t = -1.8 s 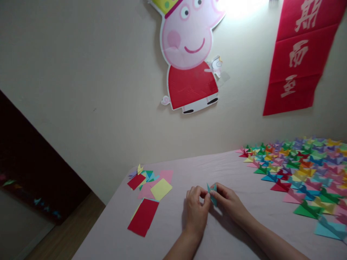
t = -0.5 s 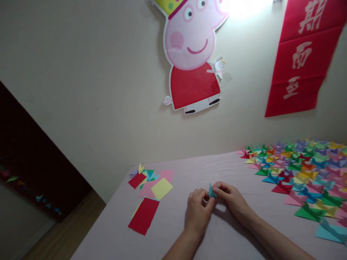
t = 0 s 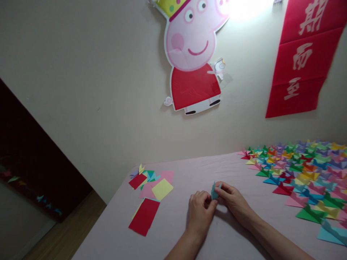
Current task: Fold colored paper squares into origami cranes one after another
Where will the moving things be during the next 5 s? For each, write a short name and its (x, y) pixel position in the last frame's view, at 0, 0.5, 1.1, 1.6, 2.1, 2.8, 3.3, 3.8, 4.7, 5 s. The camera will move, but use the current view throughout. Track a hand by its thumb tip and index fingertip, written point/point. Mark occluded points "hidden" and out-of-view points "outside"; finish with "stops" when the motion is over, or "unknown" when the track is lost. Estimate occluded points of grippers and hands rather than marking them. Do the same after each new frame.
left hand: (214, 202)/(213, 207) (207, 198)/(208, 191) (208, 198)/(211, 194) (208, 196)/(209, 196) (206, 193)/(206, 198) (209, 189)/(209, 197) (209, 190)/(208, 197) (209, 192)/(209, 195) (210, 192)/(209, 199) (210, 191)/(208, 199)
right hand: (214, 187)/(217, 192) (213, 189)/(215, 191) (212, 190)/(214, 192) (211, 193)/(212, 196) (210, 195)/(210, 198) (212, 193)/(210, 194) (211, 192)/(211, 196) (211, 191)/(212, 195) (212, 188)/(211, 182) (213, 188)/(215, 183)

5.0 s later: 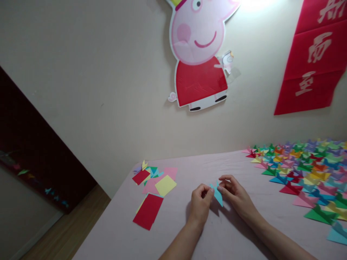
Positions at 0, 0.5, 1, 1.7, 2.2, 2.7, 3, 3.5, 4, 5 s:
light blue origami crane: (217, 193) (213, 190) (215, 189) (213, 186) (213, 187) (216, 192) (216, 193) (220, 192) (219, 193) (214, 188)
left hand: (215, 188)/(213, 196) (209, 187)/(208, 195) (217, 190)/(213, 197) (213, 188)/(211, 190) (214, 190)/(204, 188) (213, 196)/(211, 186) (218, 196)/(218, 203) (220, 197)/(221, 200) (218, 194)/(219, 201) (216, 191)/(216, 197)
right hand: (218, 186)/(220, 181) (216, 192)/(215, 193) (216, 188)/(221, 189) (215, 187)/(217, 190) (214, 188)/(221, 188) (215, 190)/(217, 194) (217, 191)/(222, 196) (219, 184)/(224, 194) (217, 188)/(222, 195) (218, 186)/(220, 192)

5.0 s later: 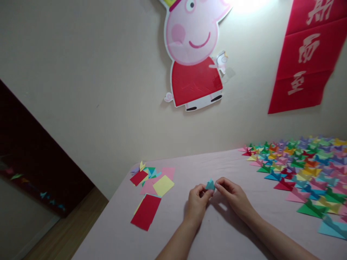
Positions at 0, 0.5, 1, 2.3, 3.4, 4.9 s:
light blue origami crane: (210, 186) (210, 185) (209, 188) (211, 190) (235, 149) (236, 150)
left hand: (213, 190)/(213, 196) (206, 183)/(212, 192) (211, 192)/(213, 191) (211, 191)/(214, 197) (211, 192)/(215, 196) (210, 195)/(214, 194)
right hand: (214, 184)/(217, 190) (215, 186)/(214, 189) (215, 187)/(216, 189) (213, 190)/(212, 193) (239, 148)/(240, 150) (219, 181)/(217, 173)

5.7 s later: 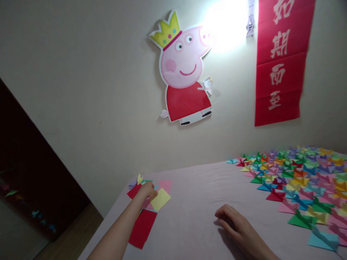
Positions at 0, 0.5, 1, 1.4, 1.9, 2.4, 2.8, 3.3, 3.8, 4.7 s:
pink paper square: (149, 201) (151, 201) (156, 176) (220, 224) (223, 228) (225, 227) (225, 224) (225, 225) (225, 225) (229, 225)
left hand: (157, 189)/(155, 186) (159, 190)/(156, 188) (155, 175)/(154, 173) (218, 232)/(222, 235) outside/(220, 228) outside/(228, 236) (234, 259)/(227, 232) (234, 256)/(229, 234) stops
right hand: (220, 220)/(218, 221) (220, 222)/(219, 223) (219, 218)/(216, 215) (234, 228)/(228, 232) (228, 223)/(236, 235) (232, 221)/(237, 230) (232, 219)/(235, 228) (233, 219)/(235, 227) (233, 219)/(235, 227) (254, 229)/(240, 217)

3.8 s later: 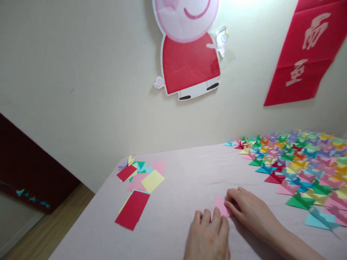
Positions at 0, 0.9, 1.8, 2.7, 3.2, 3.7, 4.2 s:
left hand: (227, 234)/(224, 217) (228, 234)/(225, 217) (212, 235)/(214, 225) (223, 249)/(215, 205) (238, 254)/(220, 217) (218, 237)/(218, 210) (220, 233)/(222, 209)
right hand: (230, 201)/(231, 208) (250, 210)/(237, 198) (236, 210)/(230, 204) (228, 200)/(230, 212) (234, 219)/(231, 227) (226, 200)/(224, 203) (225, 199)/(224, 207)

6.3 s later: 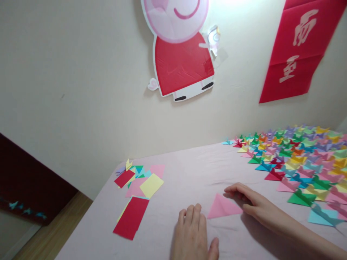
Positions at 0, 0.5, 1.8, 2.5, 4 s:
left hand: (216, 238)/(205, 219) (222, 246)/(217, 204) (232, 256)/(221, 213) outside/(221, 214) outside/(223, 214)
right hand: (246, 211)/(226, 196) (233, 208)/(231, 215) (222, 199)/(219, 201) (221, 198)/(218, 201) (225, 210)/(219, 203)

